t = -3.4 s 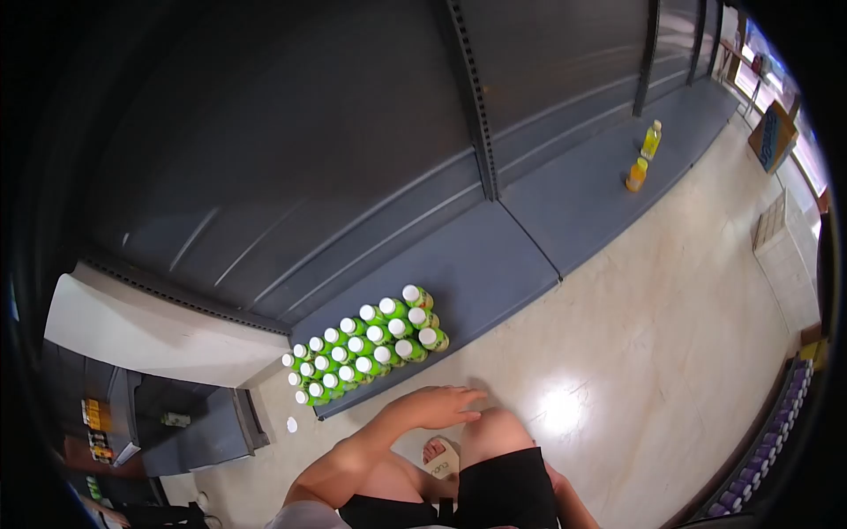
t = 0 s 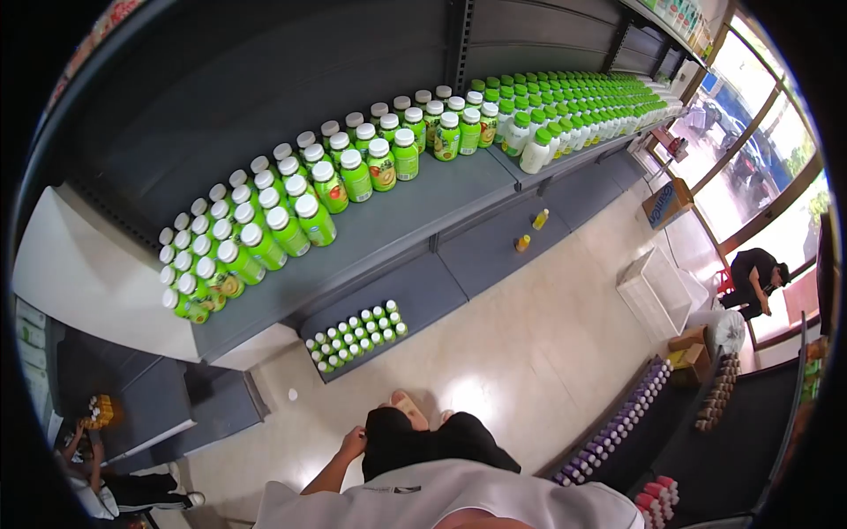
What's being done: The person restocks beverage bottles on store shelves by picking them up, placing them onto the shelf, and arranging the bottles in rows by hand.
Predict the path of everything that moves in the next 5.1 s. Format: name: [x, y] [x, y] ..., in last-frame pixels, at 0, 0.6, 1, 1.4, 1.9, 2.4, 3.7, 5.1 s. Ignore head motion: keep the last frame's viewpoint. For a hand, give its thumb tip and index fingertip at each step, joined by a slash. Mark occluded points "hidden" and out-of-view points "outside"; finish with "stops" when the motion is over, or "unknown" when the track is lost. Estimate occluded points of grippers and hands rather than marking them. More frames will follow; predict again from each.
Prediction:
green juice bottle with white cap: [446, 139] [446, 139] [446, 139] [446, 139] [446, 139] [450, 131] [444, 417] [433, 320]

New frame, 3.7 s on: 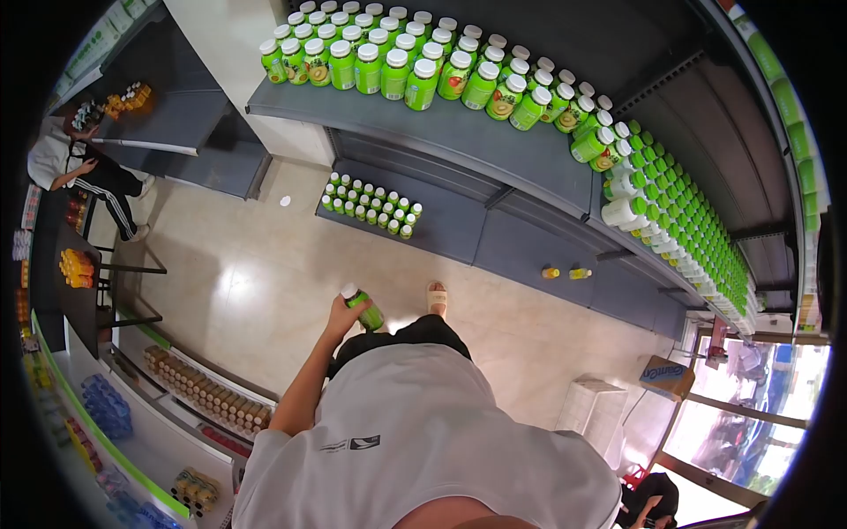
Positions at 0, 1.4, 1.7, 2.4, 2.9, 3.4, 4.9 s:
green juice bottle with white cap: [363, 308] [432, 247] [417, 235] stops
green juice bottle with white cap: [592, 145] [592, 145] [592, 145] [592, 145] [592, 145] [592, 145] [472, 213]
left hand: [368, 303]/[364, 299] [430, 252]/[423, 242] [427, 238]/[417, 235] [393, 300]/[393, 302] [338, 369]/[339, 371] [548, 193]/[552, 195] [436, 204]/[479, 214]
right hand: [482, 331]/[478, 331] [425, 251]/[425, 240] [419, 237]/[417, 229] [447, 288]/[448, 284] [477, 343]/[476, 344] [600, 178]/[606, 169] [507, 191]/[497, 179]

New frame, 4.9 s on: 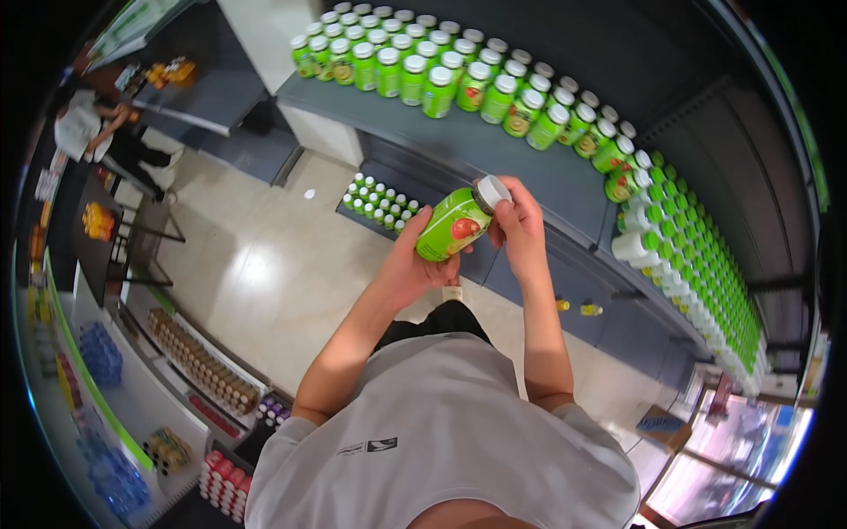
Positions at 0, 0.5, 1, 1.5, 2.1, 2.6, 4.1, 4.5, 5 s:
green juice bottle with white cap: [459, 221] [429, 278] [452, 245] [440, 234] stops
green juice bottle with white cap: [626, 185] [626, 185] hidden hidden hidden hidden [632, 194] [637, 239] [572, 242]
left hand: [420, 206]/[464, 222] [391, 306]/[391, 310] [415, 284]/[422, 285] [414, 244]/[415, 248] [413, 239]/[415, 246] [414, 292]/[419, 298] [636, 204]/[635, 186] [649, 231]/[652, 243] [569, 233]/[584, 240]
right hand: [491, 199]/[484, 188] [427, 275]/[438, 265] [448, 244]/[459, 242] [436, 234]/[444, 230] [435, 236]/[441, 231] [482, 295]/[482, 291] [656, 193]/[665, 186] [681, 245]/[690, 231] [604, 284]/[635, 232]

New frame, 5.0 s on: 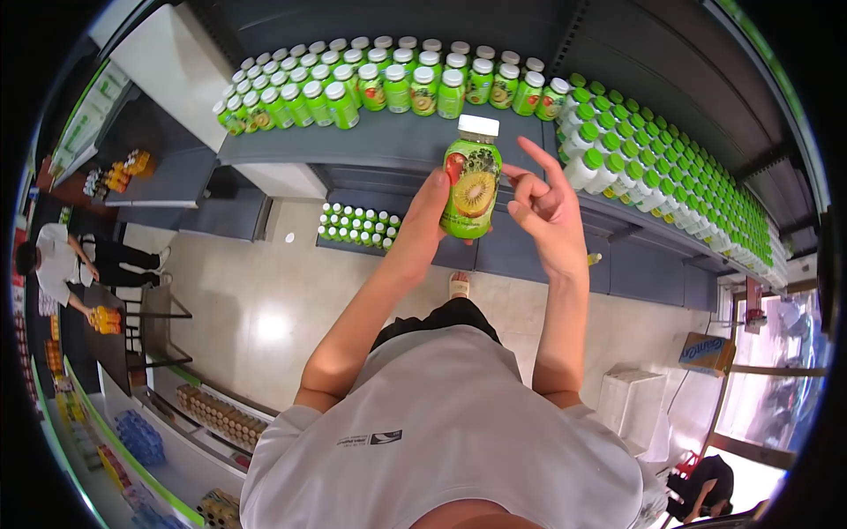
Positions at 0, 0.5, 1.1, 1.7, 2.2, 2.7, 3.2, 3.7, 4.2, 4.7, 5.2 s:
green juice bottle with white cap: [470, 181] [391, 218] [423, 245] [429, 272] [442, 267] [432, 247] [435, 223] [422, 226] stops
left hand: [436, 169]/[474, 172] [365, 220]/[376, 209] [432, 253]/[424, 240] [433, 285]/[432, 267] [442, 278]/[440, 272] [431, 259]/[425, 254] [432, 233]/[425, 233] [418, 222]/[419, 228] [415, 225]/[418, 227] [433, 288]/[439, 292] [386, 341]/[395, 343]
right hand: [508, 205]/[522, 142] [380, 182]/[363, 187] [416, 220]/[409, 227] [428, 251]/[422, 256] [446, 247]/[436, 256] [429, 233]/[428, 239] [425, 226]/[428, 222] [420, 228]/[423, 221] [416, 227]/[416, 220] [501, 295]/[504, 293] [490, 323]/[489, 324]

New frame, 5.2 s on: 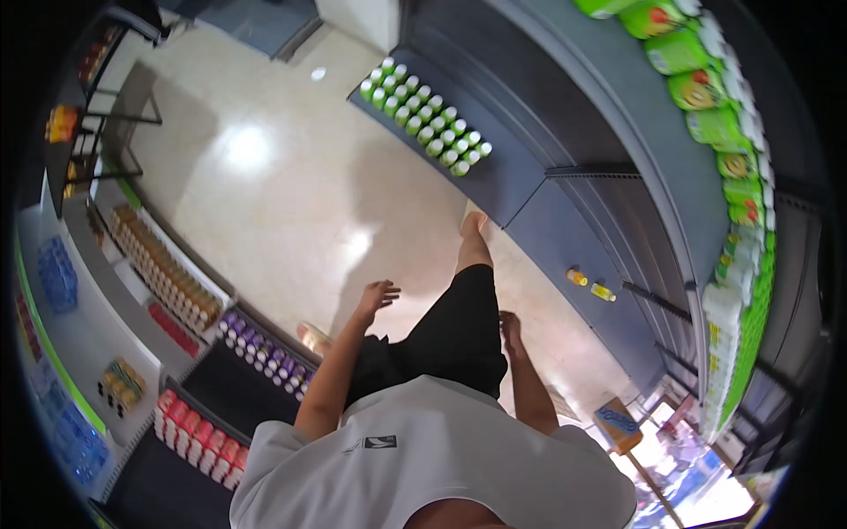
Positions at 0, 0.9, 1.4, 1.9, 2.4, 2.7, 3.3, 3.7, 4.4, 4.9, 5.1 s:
green juice bottle with white cap: [717, 127] [727, 125] [715, 171] [574, 430] [480, 225] [476, 236] [471, 189] [472, 179] stops
left hand: [386, 282]/[394, 285] [772, 169]/[757, 141] [721, 227]/[739, 175] outside/[603, 502] [475, 254]/[472, 218] [473, 242]/[474, 234] [474, 187]/[473, 188] [471, 181]/[468, 181] [356, 290]/[362, 289] [467, 235]/[472, 220] [716, 162]/[727, 137]
right hand: [502, 313]/[498, 312] [745, 127]/[755, 125] [763, 199]/[758, 190] outside [483, 226]/[500, 219] [474, 230]/[485, 221] [474, 190]/[481, 184] [475, 186]/[481, 175] [505, 293]/[507, 295] [614, 227]/[623, 219] [743, 122]/[762, 122]

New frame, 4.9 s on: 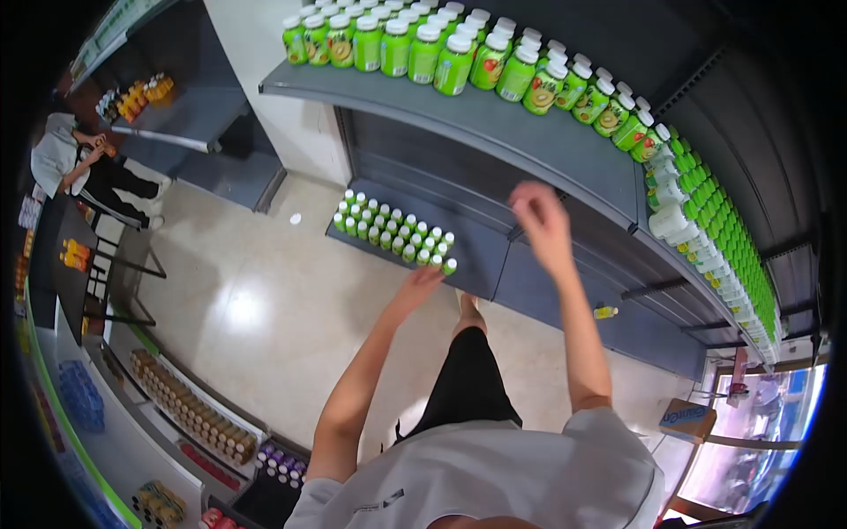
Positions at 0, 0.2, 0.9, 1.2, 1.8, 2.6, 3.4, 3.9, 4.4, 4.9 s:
green juice bottle with white cap: [544, 89] [544, 89] [544, 149] [476, 260] [441, 325] [457, 250] stops
left hand: [442, 282]/[443, 273] [551, 123]/[550, 104] [553, 174]/[538, 128] [458, 250]/[473, 244] [432, 324]/[431, 319] [457, 254]/[461, 253] [444, 297]/[453, 296] [383, 387]/[392, 384] [477, 260]/[487, 254] [506, 95]/[502, 100]
right hand: [519, 209]/[522, 201] [565, 85]/[580, 72] [551, 141]/[562, 136] [485, 207]/[478, 224] [433, 317]/[445, 308] [455, 252]/[457, 244] [488, 271]/[490, 273] [521, 340]/[519, 345] [521, 230]/[521, 225] [514, 52]/[536, 51]

